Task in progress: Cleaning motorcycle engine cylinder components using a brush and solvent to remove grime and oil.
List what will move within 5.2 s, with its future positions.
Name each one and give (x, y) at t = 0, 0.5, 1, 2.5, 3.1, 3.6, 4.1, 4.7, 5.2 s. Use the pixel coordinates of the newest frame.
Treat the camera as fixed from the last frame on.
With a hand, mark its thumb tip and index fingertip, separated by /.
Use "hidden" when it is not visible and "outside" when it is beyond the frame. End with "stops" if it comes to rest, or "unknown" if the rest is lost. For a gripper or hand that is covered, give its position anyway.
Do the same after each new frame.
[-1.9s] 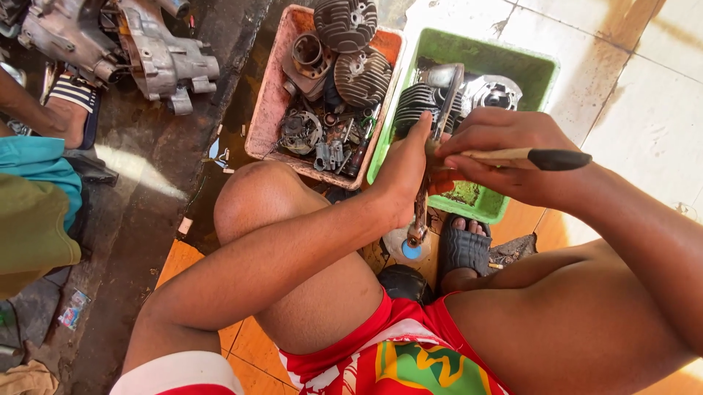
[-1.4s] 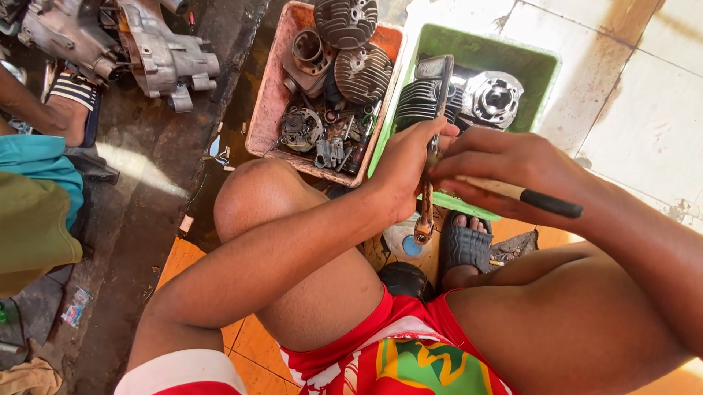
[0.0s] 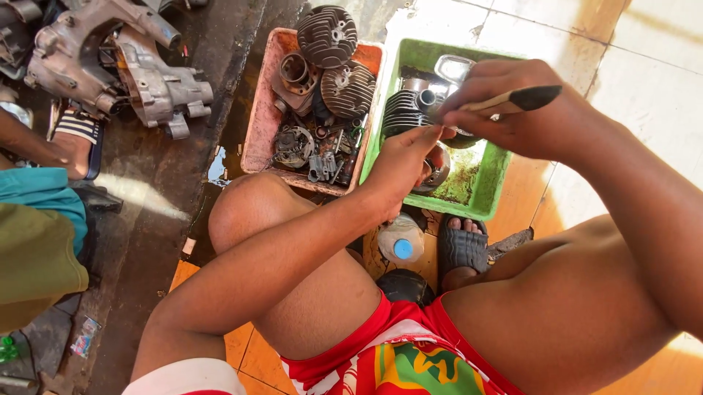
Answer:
wooden brush with black-tipped handle: (494, 105) (556, 81) (635, 51) (591, 67) (570, 70) (593, 70) (542, 74) (494, 78) (485, 80)
curved chrome kick-start lever: (436, 115) (501, 132) (506, 143) (486, 161) (494, 162) (493, 168) stops
left hand: (436, 132)/(451, 140) (481, 126)/(486, 138) (499, 144)/(499, 149) (480, 161)/(479, 161) (482, 159)/(482, 163) (474, 164)/(465, 163) unknown

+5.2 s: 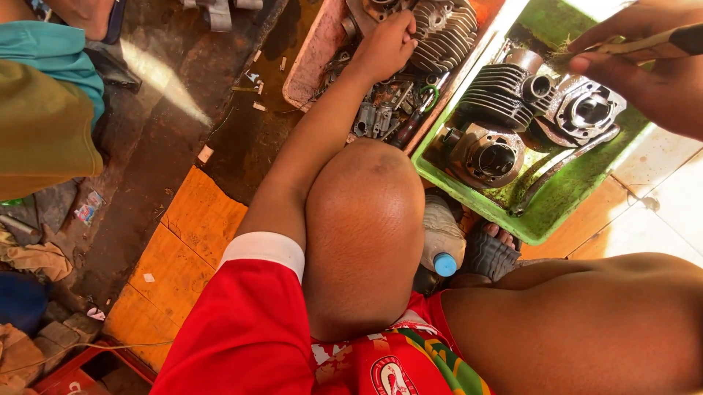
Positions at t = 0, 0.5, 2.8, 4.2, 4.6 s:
wooden brush with black-tipped handle: (628, 48) (618, 47) (544, 110) stops
round finned cylinder head: (442, 33) (443, 35) (604, 32) (473, 37) (488, 111)
plastic bottle with blue cap: (440, 238) (440, 238) (453, 219) (614, 239) (559, 271)
left hand: (410, 38)/(407, 33) (437, 34)/(415, 39) (313, 19)/(341, 22) outside/(478, 5) (468, 106)/(475, 107)
right hand: (575, 67)/(579, 51) (555, 62)/(556, 48) (468, 242)/(474, 191) (701, 169)/(650, 127) (620, 207)/(572, 186)

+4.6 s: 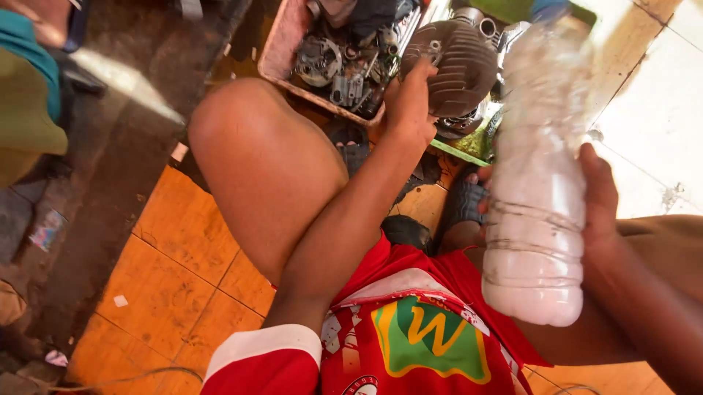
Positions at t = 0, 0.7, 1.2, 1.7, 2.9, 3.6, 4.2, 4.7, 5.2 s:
round finned cylinder head: (450, 68) (430, 58) (423, 80) (428, 77) (427, 76) (414, 91) (420, 94) (423, 91) (435, 100)
plastic bottle with blue cap: (538, 176) (507, 236) (488, 225) (488, 225) (483, 227) (483, 229) (486, 240) (487, 239) (507, 242)
left hand: (431, 66)/(437, 68) (418, 68)/(414, 60) (422, 71)/(395, 73) (435, 84)/(406, 63) (427, 83)/(413, 42) (414, 65)/(398, 63) (422, 73)/(412, 79) (427, 92)/(400, 82) (432, 112)/(432, 89)
right hand: (578, 136)/(534, 128) (523, 198)/(471, 211) (495, 190)/(462, 201) (495, 187)/(468, 190) (497, 187)/(462, 190) (491, 196)/(464, 207) (486, 202)/(464, 217) (488, 200)/(467, 214) (524, 206)/(508, 205)

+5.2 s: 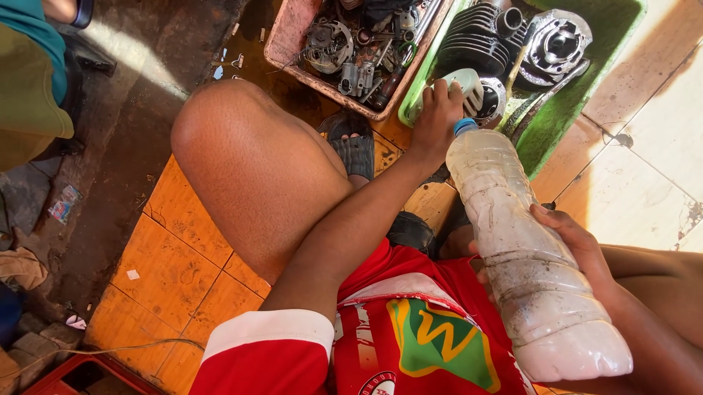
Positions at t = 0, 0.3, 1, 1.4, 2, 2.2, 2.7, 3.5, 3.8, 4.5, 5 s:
round finned cylinder head: (456, 95) (448, 98) (451, 99) (454, 94) (455, 94) (456, 93) (452, 89) (459, 92) (445, 78) (428, 74) (438, 70)
plastic bottle with blue cap: (525, 250) (520, 254) (510, 235) (508, 241) (511, 245) (509, 248) (506, 237) (503, 230) (556, 155) (437, 171) (435, 170)
left hand: (452, 108)/(453, 84) (464, 124)/(460, 90) (464, 131)/(464, 95) (465, 122)/(460, 90) (468, 100)/(472, 90) (465, 99)/(473, 84) (481, 106)/(459, 74) (449, 102)/(452, 82) (437, 90)/(431, 77) (428, 67)/(413, 77) (447, 56)/(432, 71)
right hand: (546, 214)/(529, 211) (544, 216)/(527, 218) (542, 204)/(524, 207) (535, 209)/(521, 212) (534, 216)/(516, 220) (526, 220)/(509, 227) (524, 216)/(504, 223) (520, 212)/(497, 216) (530, 184)/(543, 143) (446, 183)/(443, 156) (486, 96)/(481, 83)

